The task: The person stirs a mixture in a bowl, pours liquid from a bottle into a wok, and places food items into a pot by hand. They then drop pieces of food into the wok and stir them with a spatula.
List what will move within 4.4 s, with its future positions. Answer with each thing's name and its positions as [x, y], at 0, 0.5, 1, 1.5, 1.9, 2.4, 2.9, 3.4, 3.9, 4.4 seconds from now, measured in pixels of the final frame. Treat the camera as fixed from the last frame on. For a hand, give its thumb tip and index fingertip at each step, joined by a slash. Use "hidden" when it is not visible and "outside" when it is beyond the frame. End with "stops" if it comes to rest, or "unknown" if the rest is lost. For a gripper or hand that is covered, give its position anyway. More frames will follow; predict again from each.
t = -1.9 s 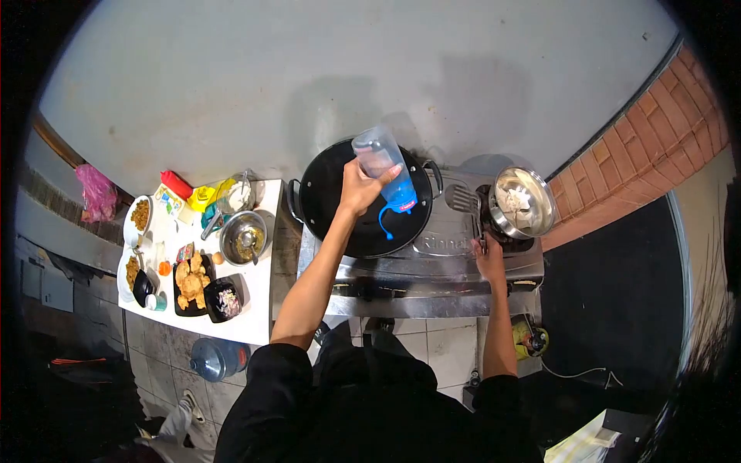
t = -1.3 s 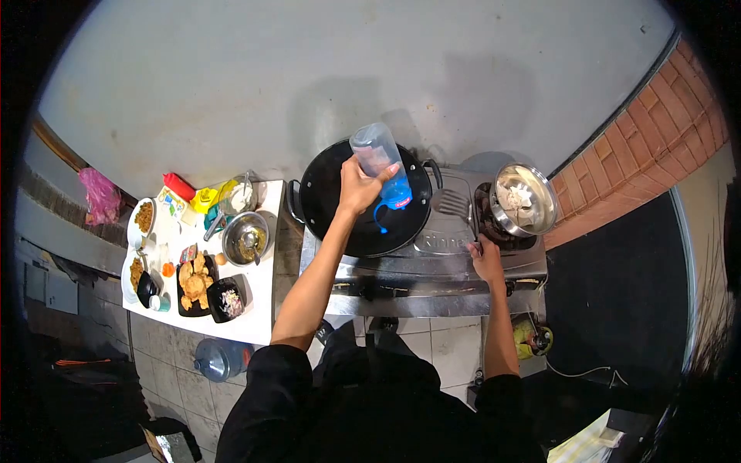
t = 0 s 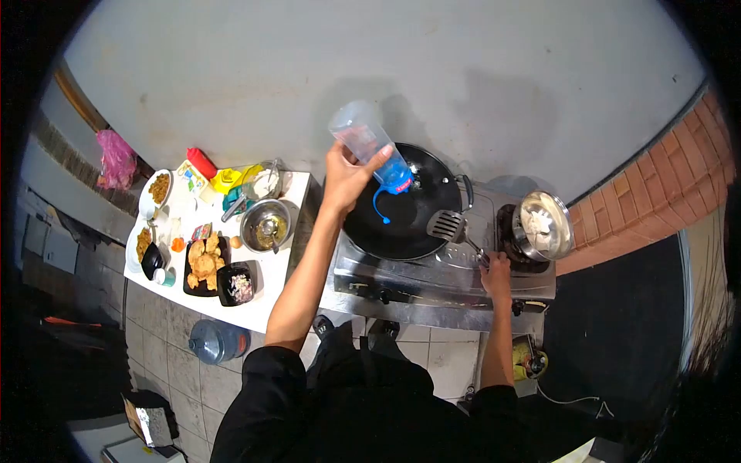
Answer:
clear squeeze bottle with blue cap: [372, 147] [214, 158] [190, 221] [197, 206] stops
left hand: [392, 151]/[367, 130] [253, 169]/[227, 140] [198, 270]/[187, 242] [213, 288]/[212, 281] [201, 284]/[200, 280] [224, 235]/[228, 238] [361, 258]/[370, 252] [395, 260]/[396, 245] [458, 290]/[462, 281] [352, 248]/[342, 234]
right hand: [483, 269]/[491, 253] [311, 185]/[312, 184] [198, 220]/[196, 211] [202, 217]/[200, 199] [207, 220]/[213, 191] [243, 213]/[247, 204] [405, 279]/[407, 270] [521, 257]/[523, 252] [534, 224]/[542, 209] [519, 232]/[527, 209]

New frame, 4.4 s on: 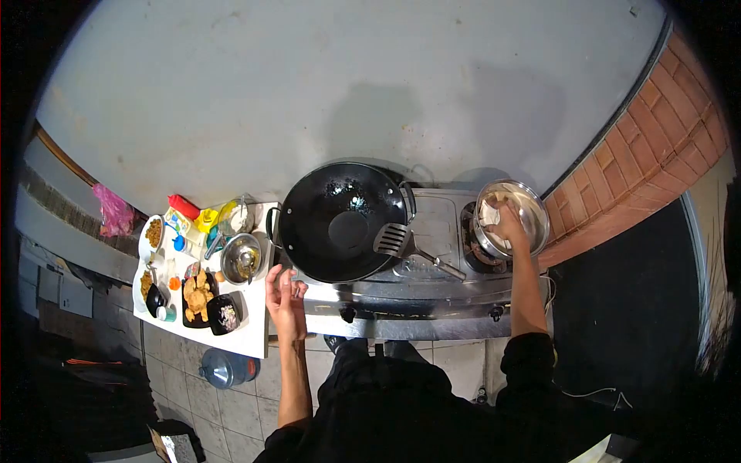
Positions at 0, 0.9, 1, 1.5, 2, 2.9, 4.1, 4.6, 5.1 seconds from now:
left hand: [285, 278]/[278, 265] [337, 282]/[333, 266] [344, 283]/[339, 266] [397, 295]/[398, 279] [410, 295]/[411, 283] [420, 279]/[423, 268] [406, 285]/[409, 275] [458, 297]/[464, 285] [505, 263]/[498, 240]
right hand: [487, 230]/[494, 203] [502, 219]/[508, 201] [508, 221]/[514, 202] [501, 222]/[509, 202] [489, 215]/[498, 202] [491, 229]/[504, 217] [507, 229]/[509, 221] [525, 232]/[526, 227] [521, 218]/[518, 204]

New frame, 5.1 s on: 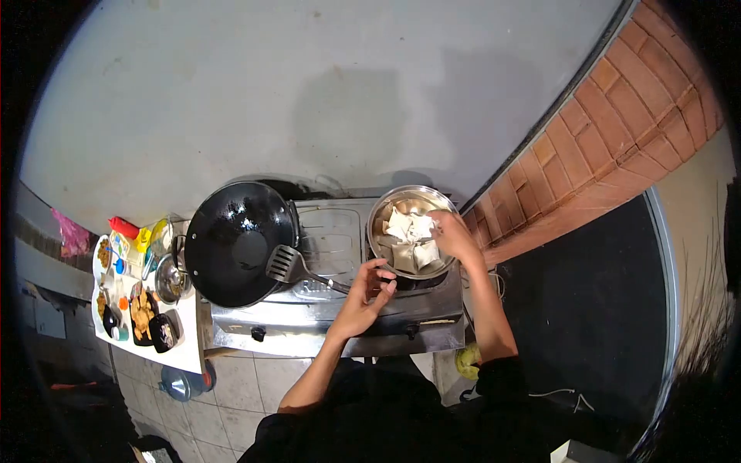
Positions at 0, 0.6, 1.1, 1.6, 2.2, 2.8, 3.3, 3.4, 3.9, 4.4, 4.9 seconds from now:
folded white dumpling: [423, 226] [418, 229] [428, 223] [419, 254] [422, 252] [404, 226] [392, 221] [392, 220] [396, 223] [395, 224] [404, 213]
left hand: [395, 290]/[388, 263] [405, 290]/[396, 267] [401, 292]/[398, 274] [418, 274]/[414, 253] [418, 259]/[421, 250] [404, 231]/[401, 222] [395, 228]/[387, 219] [396, 224]/[386, 215] [399, 230]/[390, 224] [399, 230]/[389, 224] [409, 222]/[398, 207]
right hand: [432, 229]/[429, 213] [429, 235]/[424, 215] [427, 242]/[427, 211] [418, 274]/[422, 235] [431, 257]/[428, 234] [442, 225]/[436, 218] [417, 236]/[422, 216] [414, 240]/[423, 204] [410, 240]/[415, 227] [417, 236]/[418, 224] [426, 234]/[431, 225]

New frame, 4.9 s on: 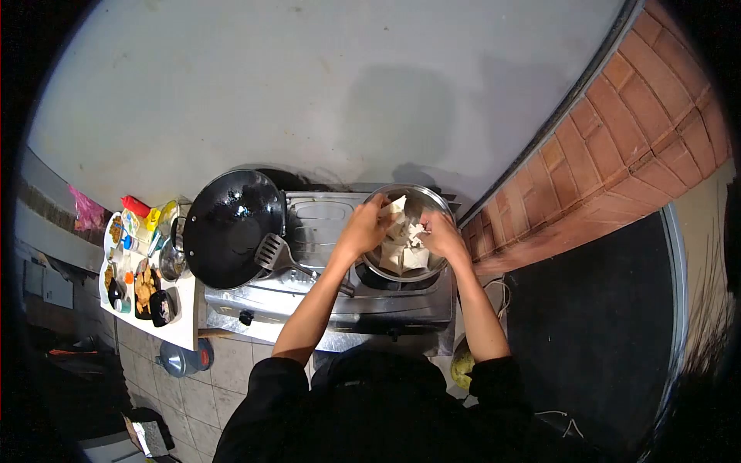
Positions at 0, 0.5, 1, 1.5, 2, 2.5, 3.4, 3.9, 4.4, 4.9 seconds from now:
folded white dumpling: [394, 211] [420, 218] [425, 221] [416, 216] stops
handful of white garlic slices: [415, 234] [415, 234] hidden hidden hidden hidden hidden hidden [404, 235] [404, 220]
left hand: [396, 219]/[387, 204] [416, 220]/[411, 206] [416, 223]/[419, 212] [404, 222]/[408, 208] [370, 258]/[371, 244] [371, 255]/[374, 242] [373, 258]/[377, 248] [375, 262]/[379, 253] [373, 259]/[377, 250] [364, 224]/[372, 219]
right hand: [417, 234]/[424, 225] [423, 248]/[424, 236] [427, 249]/[427, 243] [426, 243]/[427, 235] [402, 243]/[414, 235] [408, 242]/[414, 234] [398, 243]/[403, 233] [405, 238]/[405, 231] [415, 235]/[420, 231] [418, 224]/[416, 215]

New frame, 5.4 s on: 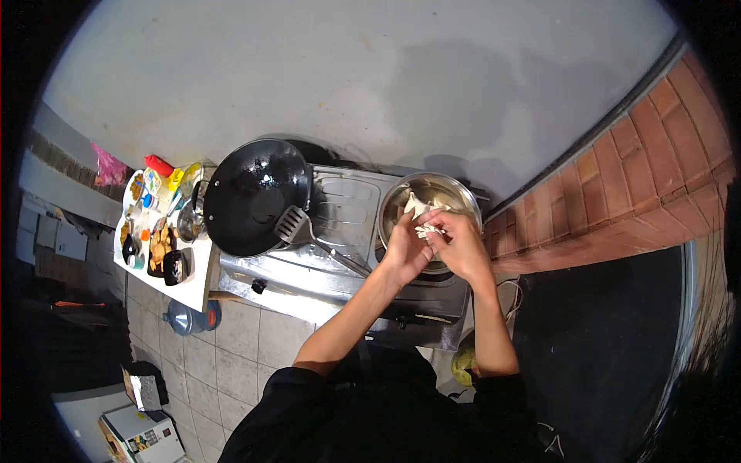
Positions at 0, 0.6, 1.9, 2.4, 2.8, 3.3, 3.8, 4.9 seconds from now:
handful of white garlic slices: [428, 230] [388, 221] [309, 237] [280, 227] [235, 194] [260, 203] stops
left hand: [414, 208]/[438, 210] [382, 201]/[394, 201] [309, 216]/[317, 222] [278, 209]/[291, 209] [239, 183]/[248, 182] [261, 198]/[266, 192] [252, 185]/[258, 181] [192, 200]/[190, 191]
right hand: [429, 234]/[428, 225] [441, 231]/[440, 226] [436, 233]/[440, 229] [419, 208]/[422, 203] [267, 200]/[270, 196] [272, 194]/[272, 190] [271, 188]/[270, 186] [324, 261]/[333, 255]

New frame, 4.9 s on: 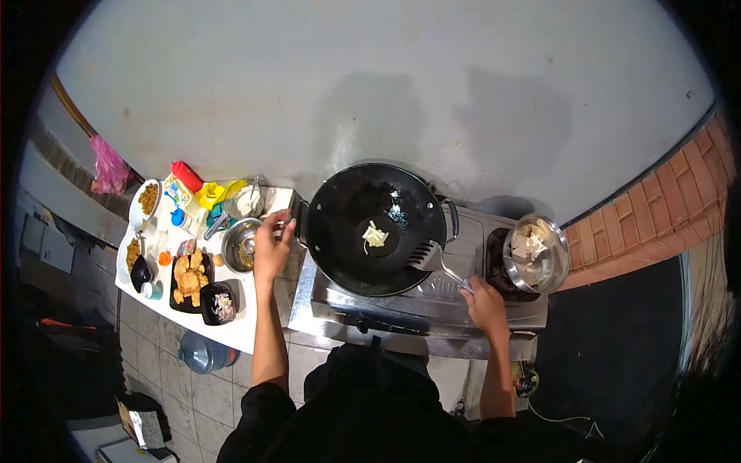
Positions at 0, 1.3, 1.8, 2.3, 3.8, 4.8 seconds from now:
slotted metal spatula: [438, 264] [405, 262] [428, 265] [438, 270] stops
left hand: [294, 224]/[288, 212] [298, 217]/[294, 207] [297, 220]/[295, 214] [345, 221]/[344, 207] [509, 269]/[509, 263] [514, 275]/[519, 262]
right hand: [465, 292]/[472, 286] [427, 280]/[436, 279] [453, 297]/[460, 288] [461, 291]/[467, 280] [530, 280]/[529, 270] [544, 251]/[547, 243]

